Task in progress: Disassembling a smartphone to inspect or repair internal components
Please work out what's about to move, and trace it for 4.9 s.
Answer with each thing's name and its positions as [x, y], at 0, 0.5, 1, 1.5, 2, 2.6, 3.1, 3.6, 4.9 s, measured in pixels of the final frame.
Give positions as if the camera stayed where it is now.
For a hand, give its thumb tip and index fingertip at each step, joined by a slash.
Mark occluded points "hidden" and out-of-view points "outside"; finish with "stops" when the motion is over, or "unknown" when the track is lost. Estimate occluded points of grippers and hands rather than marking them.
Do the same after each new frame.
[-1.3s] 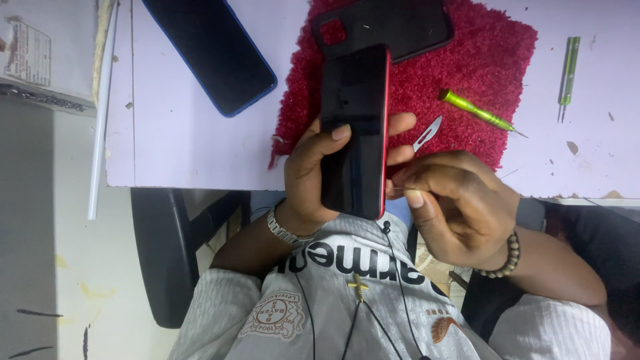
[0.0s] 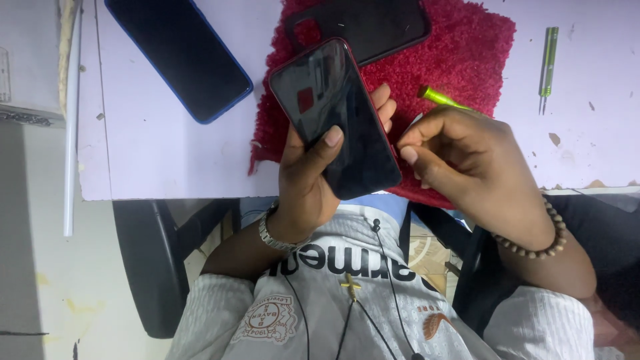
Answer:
red-edged smartphone: [335, 118] [335, 123] [327, 120] [314, 124] [309, 130] [308, 130] [310, 131] [300, 153] [273, 161]
black phone case: [360, 27] [360, 27] [360, 27] [360, 27] [360, 27] [360, 27] [350, 33] outside hidden
red SIM tray: hidden [395, 156] [407, 137] [397, 12] [375, 35] [375, 35] [375, 35] hidden hidden
left hand: [340, 132]/[344, 79] [344, 138]/[345, 86] [333, 134]/[327, 78] [316, 137]/[311, 79] [311, 144]/[304, 87] [309, 142]/[306, 85] [313, 146]/[304, 88] [312, 173]/[327, 119] [220, 156]/[303, 109]
right hand: [404, 154]/[404, 155] [406, 164]/[407, 164] [422, 147]/[420, 144] [424, 22]/[415, 27] outside [428, 6]/[404, 8] [406, 66]/outside outside [405, 188]/[403, 147]

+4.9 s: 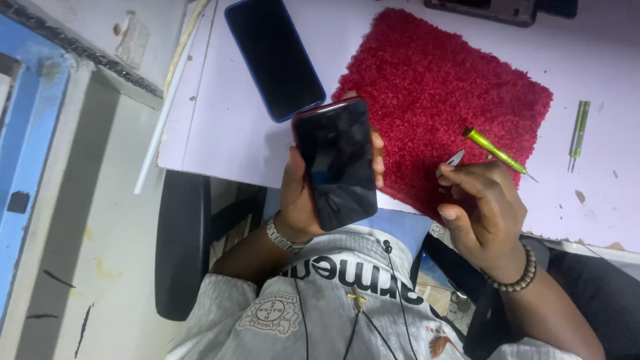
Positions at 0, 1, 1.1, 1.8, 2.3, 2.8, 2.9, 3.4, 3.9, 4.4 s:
red-edged smartphone: [336, 163] [339, 161] [338, 160] [346, 165] [348, 168] [348, 168] [348, 167] [349, 166] [345, 156] [342, 150]
left hand: [295, 150]/[370, 125] [298, 143]/[371, 124] [297, 143]/[372, 127] [304, 145]/[381, 137] [307, 148]/[384, 144] [306, 146]/[383, 143] [306, 146]/[382, 140] [309, 147]/[381, 140] [307, 136]/[372, 126] [303, 128]/[371, 125]
right hand: [447, 208]/[447, 174] [415, 217]/[418, 183] [413, 217]/[417, 184] [415, 213]/[413, 189] [412, 213]/[412, 190] [410, 212]/[411, 189] [410, 213]/[411, 188] [410, 203]/[414, 185] [405, 199]/[411, 184] [402, 198]/[409, 185]

